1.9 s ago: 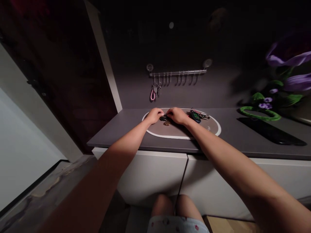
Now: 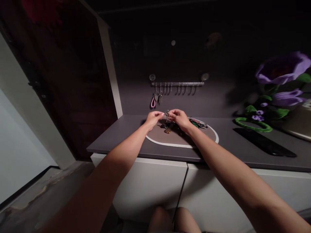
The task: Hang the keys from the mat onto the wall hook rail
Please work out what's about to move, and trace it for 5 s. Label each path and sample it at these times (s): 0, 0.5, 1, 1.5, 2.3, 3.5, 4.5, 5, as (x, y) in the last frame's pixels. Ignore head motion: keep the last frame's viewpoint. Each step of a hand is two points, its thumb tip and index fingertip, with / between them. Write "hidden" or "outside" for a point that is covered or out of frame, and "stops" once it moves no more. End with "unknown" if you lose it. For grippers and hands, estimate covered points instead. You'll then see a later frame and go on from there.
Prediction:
small silver keys on ring: (167, 116) (167, 106) (164, 97) stops
left hand: (165, 114)/(165, 114) (164, 117)/(164, 118) (164, 117)/(165, 118) (164, 117)/(165, 119) (166, 118)/(166, 120) (166, 126)/(166, 127) (166, 116)/(165, 117) (167, 118)/(166, 118)
right hand: (168, 113)/(169, 114) (169, 103)/(170, 103) (167, 91)/(168, 91) unknown

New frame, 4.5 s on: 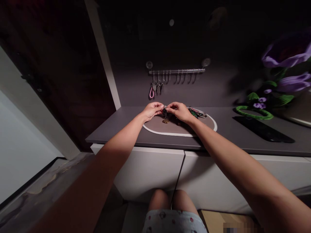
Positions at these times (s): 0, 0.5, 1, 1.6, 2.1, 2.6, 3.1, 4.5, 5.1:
small dark and silver keys: (165, 111) (166, 111) (166, 110) (166, 95) (166, 85) (166, 85) (165, 86) stops
left hand: (164, 106)/(163, 107) (166, 107)/(164, 107) (165, 106)/(165, 107) (164, 109)/(165, 111) (165, 108)/(166, 110) (165, 108)/(166, 110) (164, 109)/(166, 111) (165, 112)/(165, 114) (166, 104)/(168, 107)
right hand: (166, 109)/(167, 109) (166, 109)/(168, 110) (168, 105)/(170, 106) (168, 90)/(170, 91) (170, 80)/(169, 79) (169, 80)/(169, 80) (168, 83)/(168, 82) (172, 110)/(170, 111) (172, 109)/(170, 108)

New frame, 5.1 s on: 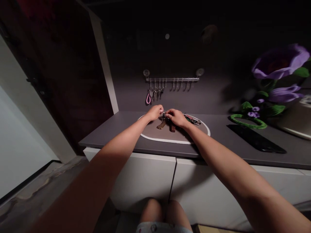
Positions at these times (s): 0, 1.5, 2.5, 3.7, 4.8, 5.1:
black-headed keys on ring: (164, 116) (168, 106) (165, 91) (165, 94) stops
right hand: (166, 115)/(165, 114) (169, 103)/(171, 105) (169, 86)/(168, 86) (168, 91)/(167, 90) (168, 93)/(168, 91) (168, 97)/(168, 96)

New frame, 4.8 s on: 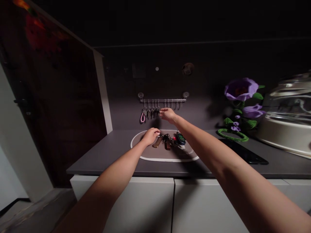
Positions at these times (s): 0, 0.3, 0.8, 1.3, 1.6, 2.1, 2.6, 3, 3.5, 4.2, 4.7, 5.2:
keys with tan fob: (157, 142) (157, 142) (157, 142) (157, 141) (157, 142) (155, 141) (155, 141) (156, 140) (159, 138) (160, 137) (161, 134) (165, 119)
left hand: (159, 133)/(161, 133) (158, 133)/(160, 133) (158, 135)/(162, 135) (157, 136)/(160, 136) (155, 136)/(158, 137) (154, 133)/(155, 133) (155, 131)/(157, 130) (157, 130)/(157, 126) (157, 128)/(157, 123) (156, 123)/(155, 120) (157, 122)/(157, 121) (159, 127)/(160, 131)
right hand: (160, 112)/(160, 110) (161, 116)/(160, 115) (166, 131)/(165, 129) (165, 133)/(162, 132) (165, 132)/(163, 131) (165, 132)/(162, 132) (164, 132)/(162, 131) (160, 130)/(160, 130) (160, 132)/(158, 129) (159, 131)/(158, 127) (161, 125)/(161, 127) (164, 112)/(165, 113)

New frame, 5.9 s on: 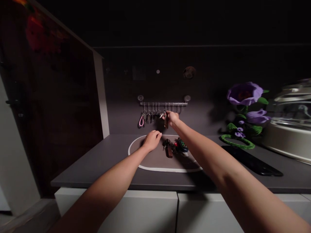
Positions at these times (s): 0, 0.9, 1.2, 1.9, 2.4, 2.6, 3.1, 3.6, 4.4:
keys with brown leather fob: (168, 149) (168, 149) (168, 149) (168, 149) (167, 149) (167, 148) (167, 143) (167, 141) (166, 138)
left hand: (161, 134)/(162, 137) (162, 136)/(162, 140) (163, 139)/(164, 139) (164, 140)/(166, 141) (165, 141)/(166, 141) (164, 138)/(166, 139) (162, 131)/(164, 132) (160, 128)/(164, 130) (162, 124)/(164, 124)
right hand: (166, 111)/(167, 111) (164, 117)/(166, 116) (168, 124)/(168, 120) (174, 135)/(171, 134) (172, 137)/(168, 136) (171, 138)/(168, 136) (168, 135)/(167, 133) stops

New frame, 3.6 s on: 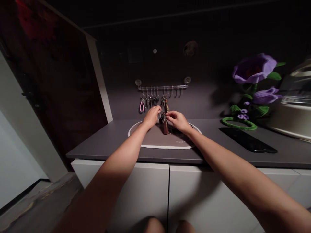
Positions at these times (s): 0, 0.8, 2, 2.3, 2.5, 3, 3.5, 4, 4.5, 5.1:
keys with brown leather fob: (164, 123) (163, 120) (172, 114) (173, 107) (172, 103) (170, 103) (170, 104) (170, 105) (168, 107) (168, 107)
left hand: (158, 111)/(162, 113) (159, 107)/(162, 107) (162, 113)/(163, 116) (163, 114)/(165, 119) (163, 115)/(165, 119) (162, 114)/(164, 118) (161, 114)/(163, 118) (162, 116)/(164, 119) (167, 120)/(168, 121) (166, 126)/(171, 125)
right hand: (167, 117)/(165, 115) (165, 117)/(164, 116) (173, 105)/(175, 108) (174, 97)/(175, 98) (172, 94)/(172, 94) (171, 94)/(172, 94) (171, 95)/(172, 95) (170, 98)/(170, 98) (174, 100)/(174, 98) (176, 120)/(175, 118)

